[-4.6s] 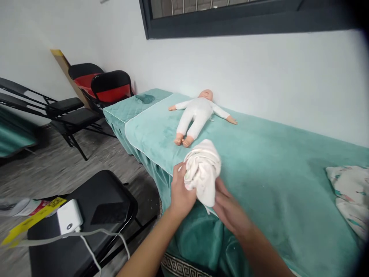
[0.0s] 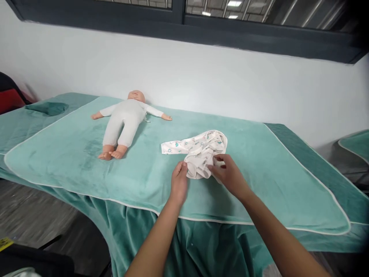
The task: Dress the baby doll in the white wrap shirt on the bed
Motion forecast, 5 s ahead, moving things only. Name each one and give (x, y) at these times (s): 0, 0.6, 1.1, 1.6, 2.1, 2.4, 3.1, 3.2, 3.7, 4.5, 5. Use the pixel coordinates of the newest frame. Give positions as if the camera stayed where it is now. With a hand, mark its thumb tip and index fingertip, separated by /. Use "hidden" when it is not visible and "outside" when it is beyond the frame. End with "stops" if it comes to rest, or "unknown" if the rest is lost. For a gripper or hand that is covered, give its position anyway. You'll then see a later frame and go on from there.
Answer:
white wrap shirt: (202, 150) (200, 156) (209, 159) (211, 160) (210, 156) (205, 160) (194, 144) (193, 145) (197, 145) (192, 162) (192, 152)
white printed baby garment: hidden (223, 159) (256, 168) (291, 178) (279, 182) stops
left hand: (187, 162)/(192, 164) (189, 166)/(189, 161) (183, 162)/(183, 158) (203, 148)/(202, 144) (208, 130)/(205, 126) (202, 128)/(199, 112) (182, 116)/(181, 116) (178, 121)/(172, 118) (141, 120)/(143, 115) (178, 151)/(183, 148) (182, 134)/(178, 126)
right hand: (209, 164)/(213, 156) (225, 150)/(225, 150) unknown

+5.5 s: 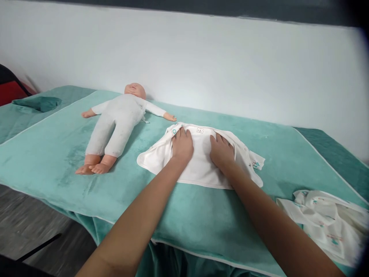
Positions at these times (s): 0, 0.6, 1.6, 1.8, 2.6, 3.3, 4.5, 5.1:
left hand: (186, 139)/(187, 132) (194, 135)/(189, 127) (192, 134)/(185, 123) (191, 133)/(184, 124) (189, 134)/(184, 127) (189, 135)/(184, 128) (195, 144)/(193, 139) (160, 144)/(166, 136)
right hand: (216, 145)/(211, 137) (199, 138)/(205, 131) (199, 137)/(207, 127) (198, 137)/(206, 128) (200, 137)/(206, 131) (202, 144)/(206, 136) (229, 177)/(219, 173) (186, 145)/(191, 135)

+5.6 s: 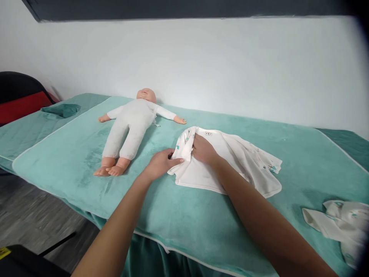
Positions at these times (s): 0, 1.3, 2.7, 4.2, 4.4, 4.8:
white wrap shirt: (219, 160) (214, 162) (215, 161) (208, 159) stops
left hand: (183, 159)/(179, 158) (168, 160)/(170, 159) (158, 145)/(165, 136) (259, 179)/(262, 179) (255, 175)/(258, 174) (264, 181)/(259, 189)
right hand: (190, 146)/(185, 136) (193, 137)/(196, 126) (173, 147)/(175, 136) (270, 149)/(272, 151) (280, 141)/(281, 140) (278, 147)/(284, 146)

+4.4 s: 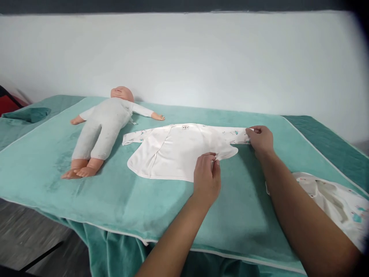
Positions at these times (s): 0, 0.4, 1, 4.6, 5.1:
white wrap shirt: (183, 152) (184, 152) (185, 152) (150, 158) (150, 158)
baby doll: (110, 115) (110, 115) (110, 115) (185, 152) (179, 150)
left hand: (218, 162)/(220, 161) (227, 167)/(224, 175) (226, 168)/(223, 177) (177, 155)/(172, 145) (169, 148)/(173, 141)
right hand: (246, 130)/(248, 129) (245, 136)/(251, 135) (249, 132)/(251, 127) (162, 121)/(163, 115) (156, 127)/(158, 124)

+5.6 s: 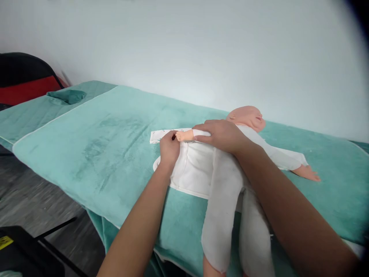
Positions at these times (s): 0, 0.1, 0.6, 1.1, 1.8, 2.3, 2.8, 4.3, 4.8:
white wrap shirt: (193, 169) (193, 170) (194, 172) (196, 165) (257, 188) (270, 186) (263, 185) (253, 179) (289, 177)
baby doll: (235, 163) (235, 163) (231, 162) (241, 156) (237, 157) (236, 156) (236, 156) (215, 145) (207, 144)
left hand: (178, 137)/(182, 137) (176, 136)/(181, 134) (191, 136)/(194, 138) (187, 135)/(184, 135) (212, 115)/(211, 120) (227, 133)/(227, 133) (205, 180)/(204, 185) (261, 139)/(268, 140) (257, 141)/(259, 128)
right hand: (196, 135)/(193, 133) (196, 136)/(194, 135) (194, 139)/(196, 136) (269, 140)/(264, 143) (250, 142)/(250, 134) (269, 140)/(260, 141) (283, 143)/(280, 144) (268, 151)/(278, 156) (330, 140)/(293, 140)

